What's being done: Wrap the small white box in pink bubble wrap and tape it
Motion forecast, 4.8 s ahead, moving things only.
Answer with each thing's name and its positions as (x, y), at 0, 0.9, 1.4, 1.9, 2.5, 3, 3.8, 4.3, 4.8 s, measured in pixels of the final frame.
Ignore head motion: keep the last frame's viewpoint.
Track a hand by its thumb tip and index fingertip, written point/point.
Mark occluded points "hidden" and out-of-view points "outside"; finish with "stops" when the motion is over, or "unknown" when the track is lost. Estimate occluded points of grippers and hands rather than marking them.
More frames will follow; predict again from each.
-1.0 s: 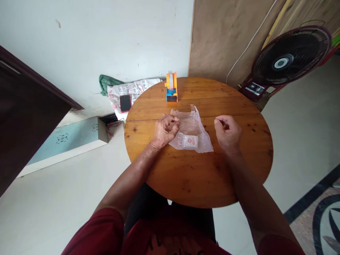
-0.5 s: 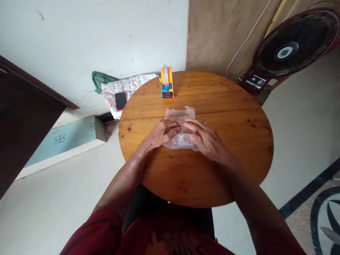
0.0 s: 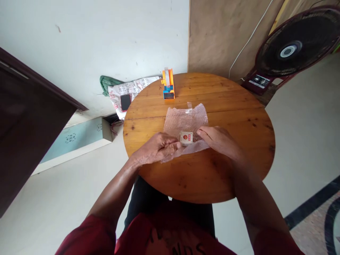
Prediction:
small white box: (186, 137) (186, 137) (186, 137) (187, 138) (229, 132) (236, 135) stops
pink bubble wrap sheet: (185, 130) (187, 138) (187, 139) (186, 137) (187, 136) (180, 136) (185, 136) stops
left hand: (182, 146)/(173, 154) (181, 155)/(177, 154) (186, 155)/(181, 127) (186, 157)/(179, 125) (187, 158)/(182, 128) (182, 153)/(182, 129) (191, 165)/(187, 136) (191, 165)/(186, 136) (185, 146)/(187, 136)
right hand: (199, 132)/(200, 140) (202, 134)/(200, 126) (204, 135)/(204, 133) (188, 144)/(184, 130) (229, 140)/(228, 129) (192, 155)/(184, 148) (182, 132)/(189, 128) (192, 135)/(196, 122) (194, 133)/(196, 120)

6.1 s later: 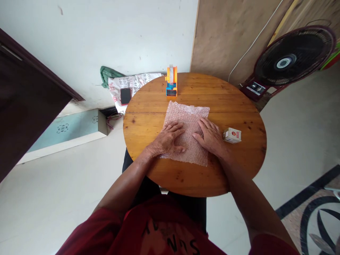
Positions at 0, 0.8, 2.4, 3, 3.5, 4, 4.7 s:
small white box: (233, 135) (233, 135) (233, 135) (231, 134) (213, 133) (170, 131) (193, 135)
pink bubble wrap sheet: (186, 134) (187, 134) (187, 137) (187, 136) (181, 135) (180, 137) (186, 141)
left hand: (184, 151)/(185, 131) (185, 152)/(186, 131) (190, 154)/(193, 138) (193, 159)/(194, 137) (192, 159)/(195, 139) (193, 148)/(192, 135) (175, 145)/(182, 135)
right hand: (194, 133)/(198, 121) (193, 143)/(197, 121) (200, 130)/(198, 121) (224, 138)/(227, 124) (208, 143)/(210, 124) (165, 132)/(166, 131) (188, 143)/(189, 132)

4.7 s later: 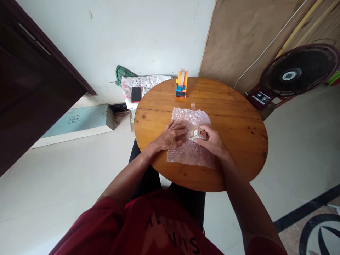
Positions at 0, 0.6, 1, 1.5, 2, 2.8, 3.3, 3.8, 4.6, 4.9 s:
small white box: (199, 134) (192, 135) (192, 136) (191, 137) (191, 137) (192, 137) (192, 137) (192, 137) (192, 136) (193, 133)
pink bubble wrap sheet: (191, 139) (189, 137) (188, 137) (188, 138) (189, 137) (191, 137) (193, 129) (192, 128) stops
left hand: (180, 142)/(188, 133) (179, 141)/(187, 131) (179, 141)/(187, 132) (179, 141)/(187, 131) (179, 141)/(187, 132) (179, 163)/(185, 159) (186, 138)/(185, 140) (188, 139)/(186, 138) (187, 146)/(186, 145) (187, 147)/(187, 147)
right hand: (193, 140)/(195, 131) (194, 141)/(193, 131) (193, 142)/(192, 133) (193, 143)/(192, 134) (192, 143)/(192, 133) (204, 129)/(199, 124) (208, 130)/(204, 125) (202, 140)/(199, 128) (192, 142)/(191, 131) (193, 138)/(192, 128)

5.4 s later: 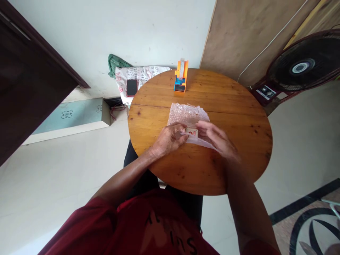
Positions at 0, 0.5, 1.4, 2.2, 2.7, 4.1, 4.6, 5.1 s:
small white box: (192, 134) (192, 134) hidden hidden (185, 140) hidden hidden hidden
left hand: (188, 136)/(184, 136) (192, 132)/(187, 132) (190, 136)/(188, 130) (190, 137)/(188, 131) (179, 134)/(178, 130) (177, 136)/(174, 137) (183, 137)/(180, 135) (183, 136)/(184, 135)
right hand: (207, 131)/(198, 123) (204, 133)/(204, 134) (196, 141)/(191, 142) (193, 139)/(191, 139) (192, 141)/(192, 140) (193, 140)/(186, 137) stops

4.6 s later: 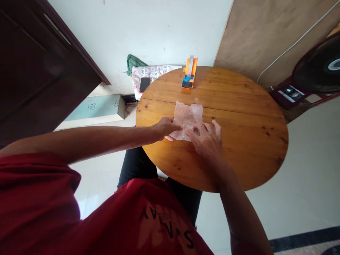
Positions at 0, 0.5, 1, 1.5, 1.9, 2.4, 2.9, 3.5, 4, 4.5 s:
pink bubble wrap sheet: (188, 120) (189, 121) (191, 120) (193, 120) (193, 117) (193, 115) (195, 123) (201, 125) (197, 126) (201, 125)
left hand: (183, 131)/(181, 129) (184, 129)/(185, 130) (185, 128)/(184, 127) (189, 128)/(192, 130) (185, 135)/(191, 137) (190, 135)/(195, 135) (191, 137)/(194, 137) (193, 139)/(195, 138) stops
right hand: (193, 135)/(187, 132) (193, 135)/(187, 132) (190, 134)/(189, 123) (190, 133)/(193, 116) (192, 134)/(195, 117) (195, 136)/(196, 117) (198, 123)/(204, 126) (216, 124)/(215, 128) (207, 129)/(205, 131) (211, 128)/(214, 134)

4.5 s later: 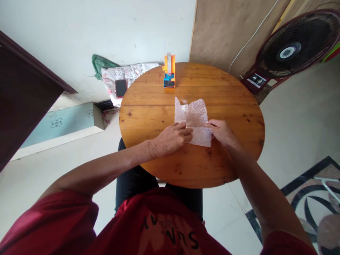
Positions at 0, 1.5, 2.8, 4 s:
pink bubble wrap sheet: (193, 124) (189, 123) (183, 119) (182, 120)
left hand: (189, 140)/(188, 139) (185, 137)/(190, 134) (185, 136)/(188, 135) (176, 131)/(179, 124)
right hand: (203, 126)/(205, 130) (198, 136)/(198, 130) (190, 130)/(190, 120) (187, 139)/(185, 122)

